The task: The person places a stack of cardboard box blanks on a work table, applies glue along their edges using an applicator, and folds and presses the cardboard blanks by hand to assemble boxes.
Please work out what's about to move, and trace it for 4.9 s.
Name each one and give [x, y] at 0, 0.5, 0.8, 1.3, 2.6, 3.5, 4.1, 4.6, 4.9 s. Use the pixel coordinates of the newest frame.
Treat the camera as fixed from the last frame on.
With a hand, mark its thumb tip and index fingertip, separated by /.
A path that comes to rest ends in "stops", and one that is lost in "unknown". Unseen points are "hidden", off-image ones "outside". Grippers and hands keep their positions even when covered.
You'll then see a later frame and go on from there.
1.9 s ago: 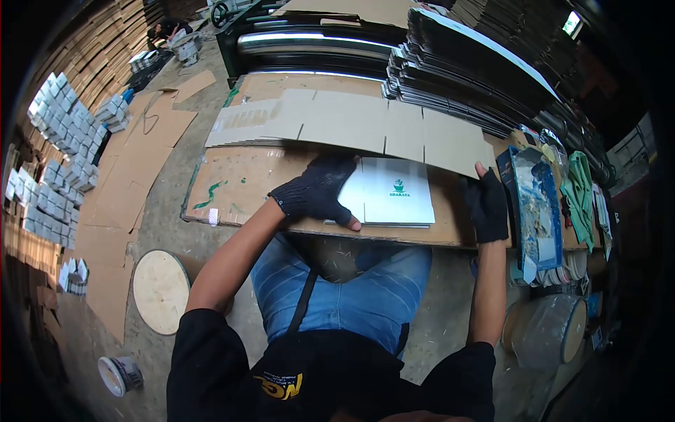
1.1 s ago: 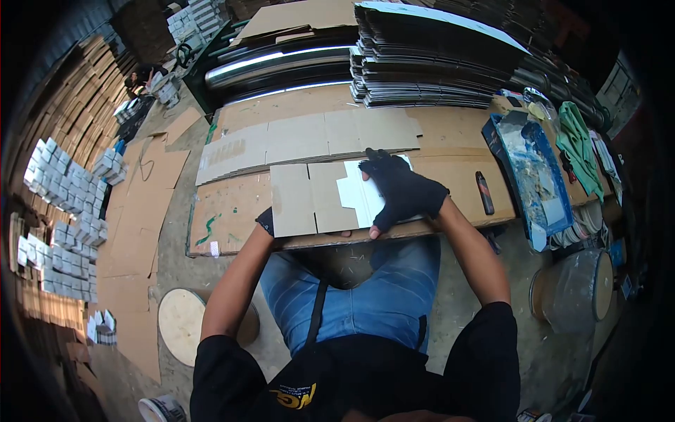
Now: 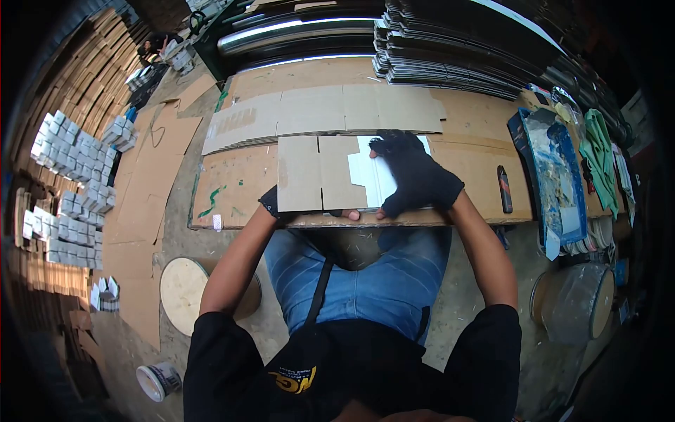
white and brown cardboard box blank: [350, 173] [352, 174] [367, 171] [368, 175] [368, 174] [383, 171] stops
black and red vape pen: [504, 189] [504, 189] [504, 189] [504, 189] [504, 189] [505, 190] [471, 315] [459, 345] [462, 350]
left hand: [345, 209]/[343, 153] [303, 219]/[296, 139] [354, 211]/[342, 128] [353, 212]/[348, 143] [353, 214]/[350, 141] [356, 217]/[348, 144] [359, 217]/[354, 141] stops
right hand: [381, 216]/[374, 152] [380, 219]/[373, 150] [380, 218]/[373, 150] [382, 217]/[373, 150] [377, 213]/[379, 150] [503, 202]/[517, 205] [503, 300]/[462, 271] [488, 325]/[439, 295] [495, 332]/[447, 294]

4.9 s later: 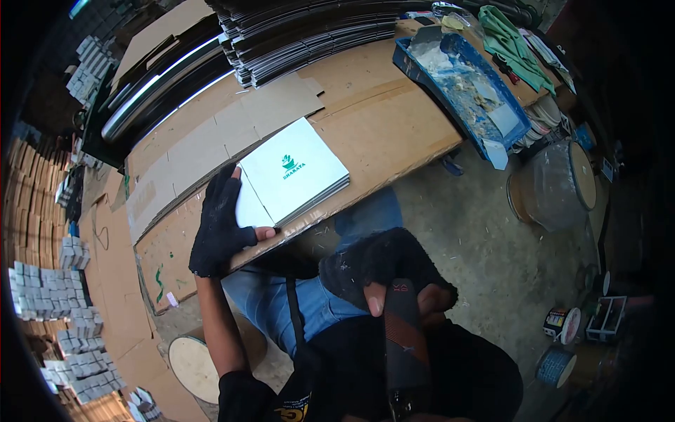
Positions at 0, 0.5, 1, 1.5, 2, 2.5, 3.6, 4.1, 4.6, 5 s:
white and brown cardboard box blank: [278, 177] [279, 176] [283, 178] [270, 169] [276, 174] [279, 179] [268, 188] [269, 186] [264, 194] hidden
white and brown cardboard box blank: [211, 142] [211, 142] [211, 142] [211, 142] [211, 142] [211, 142] [211, 142] [205, 157] [205, 146] [272, 180]
black and red vape pen: [406, 346] [412, 343] [469, 359] [521, 350] [459, 255] [475, 195] [390, 107] [398, 110] stops
left hand: [276, 236]/[237, 168] [275, 235]/[237, 169] [277, 237]/[246, 168] [260, 229]/[239, 163] [265, 233]/[241, 165] [273, 236]/[239, 165] [273, 231]/[232, 169] [274, 233]/[231, 172] [270, 242]/[241, 180] [245, 236]/[230, 205]
right hand: [436, 314]/[364, 291] [437, 316]/[369, 301] [491, 339]/[454, 327] [530, 335]/[514, 318] [467, 263]/[454, 256] [484, 207]/[471, 202] [388, 114]/[402, 99] [300, 107]/[330, 104] [383, 102]/[383, 76] [407, 112]/[407, 101]

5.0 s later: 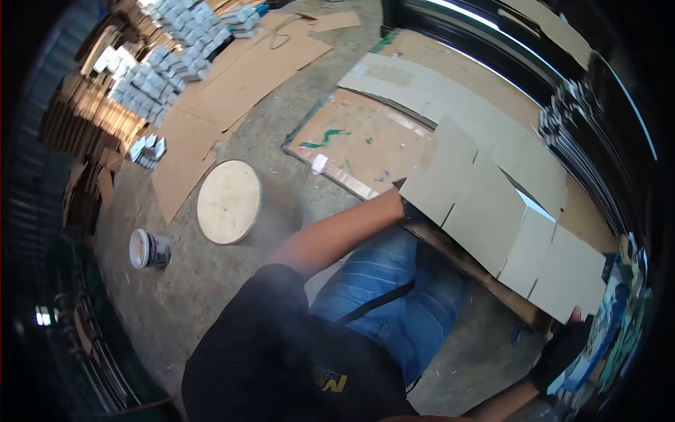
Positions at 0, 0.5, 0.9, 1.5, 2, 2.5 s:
white and brown cardboard box blank: [501, 222] [487, 216] [482, 213] [483, 212] [473, 208] [495, 221]
left hand: [443, 223]/[456, 186] [445, 189]/[454, 160] [442, 188]/[455, 168] [454, 220]/[468, 189] [412, 242]/[463, 152] [467, 257]/[515, 181]
right hand: [581, 308]/[585, 299] [485, 285]/[519, 229] [492, 275]/[517, 218] [488, 274]/[519, 212] stops

